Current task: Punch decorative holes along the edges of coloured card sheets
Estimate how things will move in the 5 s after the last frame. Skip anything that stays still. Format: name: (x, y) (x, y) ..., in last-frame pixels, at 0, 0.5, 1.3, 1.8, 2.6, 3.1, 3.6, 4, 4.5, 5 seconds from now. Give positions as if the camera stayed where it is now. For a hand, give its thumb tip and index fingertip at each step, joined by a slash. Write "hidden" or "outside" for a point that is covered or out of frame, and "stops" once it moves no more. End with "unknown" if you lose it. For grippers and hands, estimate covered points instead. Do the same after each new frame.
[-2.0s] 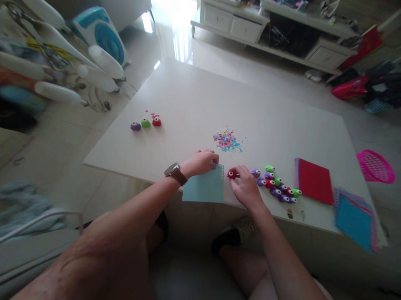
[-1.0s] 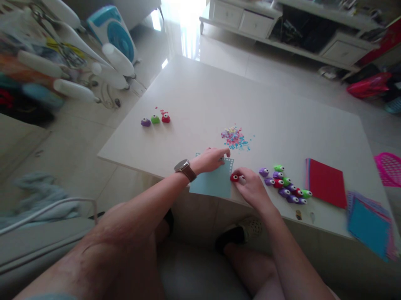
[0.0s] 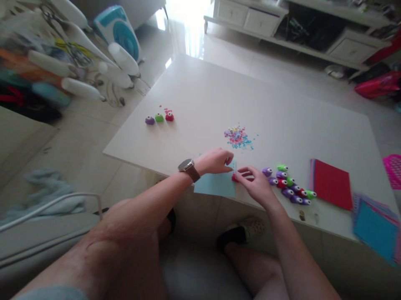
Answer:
red craft punch: (235, 178) (236, 178) (234, 175) (235, 176) (244, 173) (262, 175) (266, 180) (265, 179) hidden hidden
left hand: (229, 169)/(228, 165) (228, 179)/(225, 171) (230, 179)/(226, 171) (240, 175)/(227, 170) (227, 181)/(227, 169) (226, 181)/(226, 170) (226, 181)/(226, 170) (226, 181)/(226, 170) (226, 181)/(227, 170) (225, 160)/(223, 157)
right hand: (236, 176)/(237, 175) (235, 177)/(235, 177) (234, 174)/(235, 174) (230, 174)/(242, 179) (242, 176)/(241, 171) (262, 176)/(259, 175) (269, 181)/(264, 181) (266, 181)/(259, 175) (265, 177)/(259, 173) (263, 175)/(263, 177)

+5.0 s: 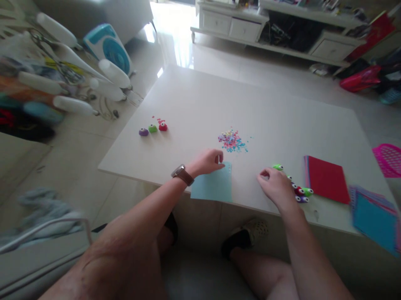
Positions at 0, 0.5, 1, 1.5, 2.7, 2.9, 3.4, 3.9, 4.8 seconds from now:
green craft punch: (153, 129) (164, 134) (174, 139) (232, 161) (238, 173) (238, 174) (235, 174) (231, 178) (230, 181)
left hand: (221, 165)/(219, 162) (178, 137)/(162, 126) (177, 143)/(175, 137) (235, 163)/(231, 160) (218, 173)/(221, 163) (217, 169)/(219, 166) (217, 166)/(226, 159) (217, 166)/(227, 158) (219, 179)/(221, 171)
right hand: (260, 176)/(260, 178) (254, 176)/(253, 178) (252, 176)/(250, 177) (235, 179)/(234, 171) (237, 176)/(236, 173) (238, 177)/(236, 173) (237, 177)/(234, 174) (235, 181)/(231, 178) (233, 179)/(231, 180)

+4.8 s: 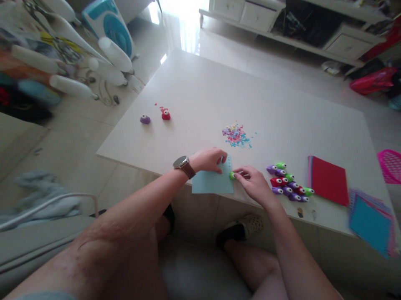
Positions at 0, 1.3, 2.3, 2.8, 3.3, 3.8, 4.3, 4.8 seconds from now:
green craft punch: (232, 176) (232, 175) (231, 175) (232, 174) (240, 170) (258, 174) hidden hidden
left hand: (221, 173)/(223, 165) (223, 174)/(223, 165) (234, 175)/(223, 165) (234, 175)/(224, 165) (222, 179)/(224, 164) (222, 179)/(223, 164) (222, 179)/(223, 164) (222, 174)/(223, 164)
right hand: (235, 174)/(232, 175) (234, 173)/(233, 173) (229, 172)/(237, 176) (229, 172)/(237, 177) (240, 171)/(242, 167) (260, 177)/(256, 173) (245, 172)/(240, 162) (253, 173)/(253, 175)

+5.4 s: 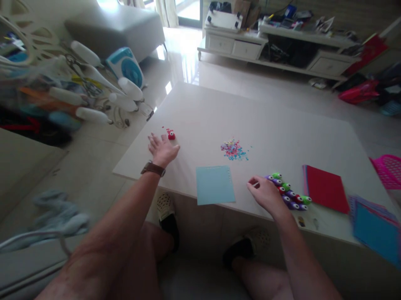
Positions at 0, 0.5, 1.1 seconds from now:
left hand: (178, 146)/(165, 137) (179, 154)/(183, 151) (187, 169)/(189, 165)
right hand: (249, 184)/(249, 186) (246, 182)/(245, 184) (241, 186)/(239, 188)

